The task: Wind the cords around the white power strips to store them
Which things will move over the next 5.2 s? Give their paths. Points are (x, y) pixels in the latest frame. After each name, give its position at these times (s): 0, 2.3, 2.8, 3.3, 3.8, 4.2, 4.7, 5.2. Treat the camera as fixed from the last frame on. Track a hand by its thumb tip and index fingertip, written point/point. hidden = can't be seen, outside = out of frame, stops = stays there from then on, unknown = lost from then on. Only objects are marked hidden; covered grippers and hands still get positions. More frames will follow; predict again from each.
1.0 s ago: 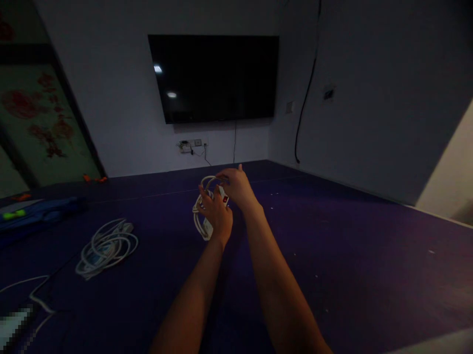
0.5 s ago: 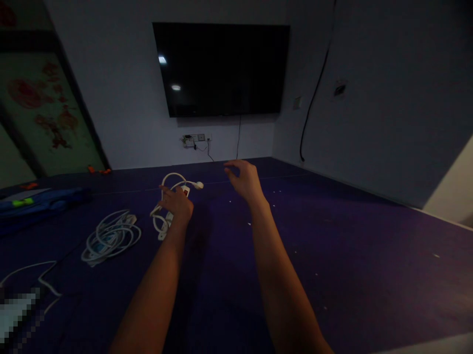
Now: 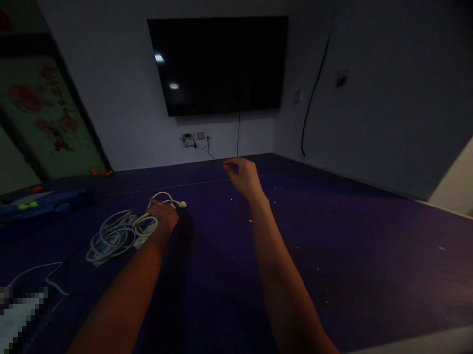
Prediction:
left hand: (172, 210)/(165, 205) (198, 157)/(200, 142) (184, 158)/(186, 142) (190, 154)/(190, 140) (160, 147)/(195, 157) (170, 149)/(193, 162) (157, 152)/(158, 160) (55, 168)/(70, 192)
right hand: (225, 167)/(220, 165) (196, 154)/(199, 136) (192, 153)/(187, 142) (194, 151)/(187, 139) (235, 143)/(204, 155) (223, 147)/(211, 158) (234, 140)/(234, 155) (325, 121)/(307, 159)

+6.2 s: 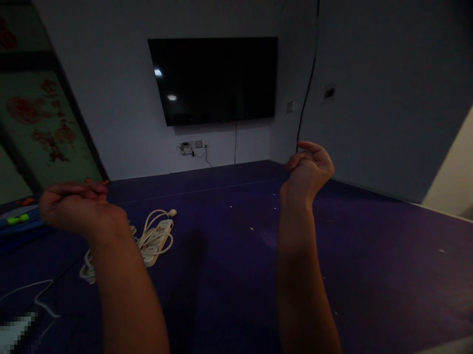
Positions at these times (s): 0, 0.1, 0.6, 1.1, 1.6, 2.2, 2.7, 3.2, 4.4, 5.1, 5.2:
white power strip with cord: (156, 242) (156, 242) (156, 242) (156, 242) (156, 242) (156, 242) (154, 239) (155, 238) (225, 242) (224, 248) (225, 247)
left hand: (83, 187)/(79, 193) (78, 192)/(81, 199) (88, 183)/(83, 176) unknown
right hand: (298, 158)/(299, 147) (300, 160)/(304, 153) (299, 154)/(301, 136) (244, 212)/(241, 228) (231, 230)/(229, 225) (251, 234)/(242, 218) (250, 229)/(244, 217) (247, 229)/(241, 222) (264, 215)/(256, 219) (259, 222)/(260, 222) (258, 224)/(260, 222)

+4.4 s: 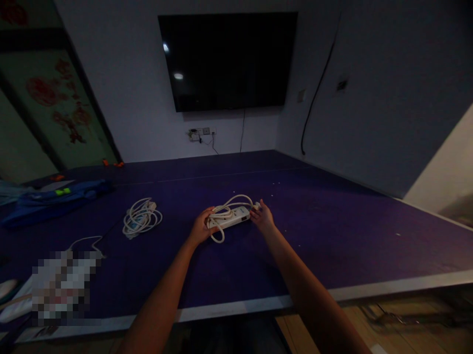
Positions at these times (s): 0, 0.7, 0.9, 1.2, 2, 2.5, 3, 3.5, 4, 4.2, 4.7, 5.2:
white power strip with cord: (229, 217) (228, 222) (228, 221) (228, 222) (226, 223) (228, 218) (221, 223) (222, 221) stops
left hand: (221, 228)/(217, 215) (219, 232)/(217, 218) (218, 233)/(217, 217) (217, 233)/(216, 216) (208, 217)/(211, 216) (206, 221)/(212, 219) (199, 215)/(204, 209) (211, 215)/(209, 202) (214, 214)/(211, 208) (217, 216)/(211, 212) (223, 225)/(213, 211) (227, 229)/(216, 210)
right hand: (261, 199)/(255, 202) (257, 205)/(258, 204) (257, 206)/(258, 205) (257, 207)/(256, 206) (234, 208)/(232, 205) (213, 256)/(209, 223) (217, 232)/(215, 215) (222, 224)/(218, 211) (223, 222)/(220, 211) (224, 222)/(219, 211) (223, 225)/(219, 208) (226, 231)/(223, 204)

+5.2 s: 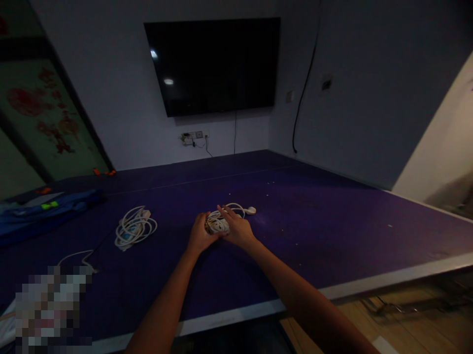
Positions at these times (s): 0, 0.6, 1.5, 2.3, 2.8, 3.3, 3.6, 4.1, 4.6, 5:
left hand: (224, 234)/(212, 215) (223, 236)/(214, 213) (221, 233)/(212, 218) (218, 225)/(215, 216) (219, 225)/(212, 222) (210, 216)/(208, 227) (209, 216)/(207, 217) (210, 218)/(205, 211) stops
right hand: (223, 235)/(218, 209) (226, 227)/(218, 210) (229, 215)/(224, 212) (226, 220)/(219, 215) (223, 226)/(214, 220) (219, 231)/(213, 224) (217, 228)/(214, 223) (229, 219)/(220, 206) (239, 207)/(235, 200) (255, 200)/(259, 204)

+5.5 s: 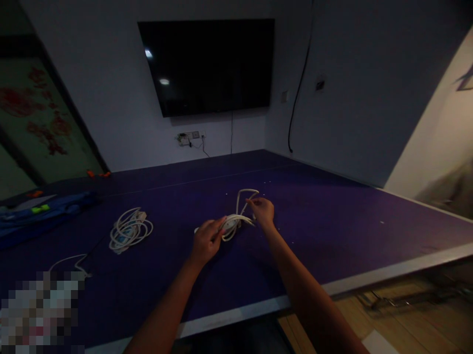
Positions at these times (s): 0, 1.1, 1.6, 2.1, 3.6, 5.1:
white power strip with cord: (225, 225) (199, 212) (156, 213) (169, 203) (198, 206) (204, 227)
left hand: (224, 231)/(226, 219) (199, 221)/(190, 214) (163, 217)/(155, 219) (176, 212)/(162, 210) (200, 217)/(189, 208) (219, 233)/(206, 218)
right hand: (246, 199)/(249, 204) (251, 199)/(246, 201) (263, 198)/(261, 196) unknown

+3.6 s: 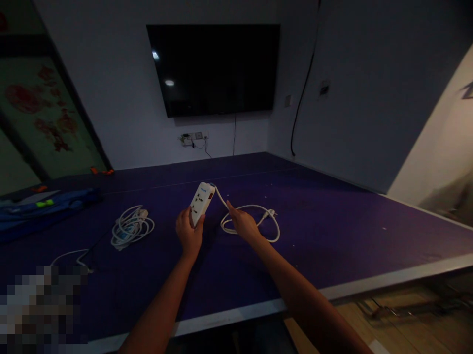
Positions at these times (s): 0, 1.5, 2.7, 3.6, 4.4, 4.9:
white power strip with cord: (200, 206) (206, 227) (187, 216) (175, 216) (176, 216) (180, 216)
left hand: (202, 216)/(191, 207) (220, 233)/(208, 217) (195, 214)/(185, 210) (181, 210)/(170, 212) (183, 211)/(173, 212) (189, 212)/(178, 214)
right hand: (231, 216)/(227, 202) (219, 236)/(220, 236) (225, 231)/(226, 201) unknown

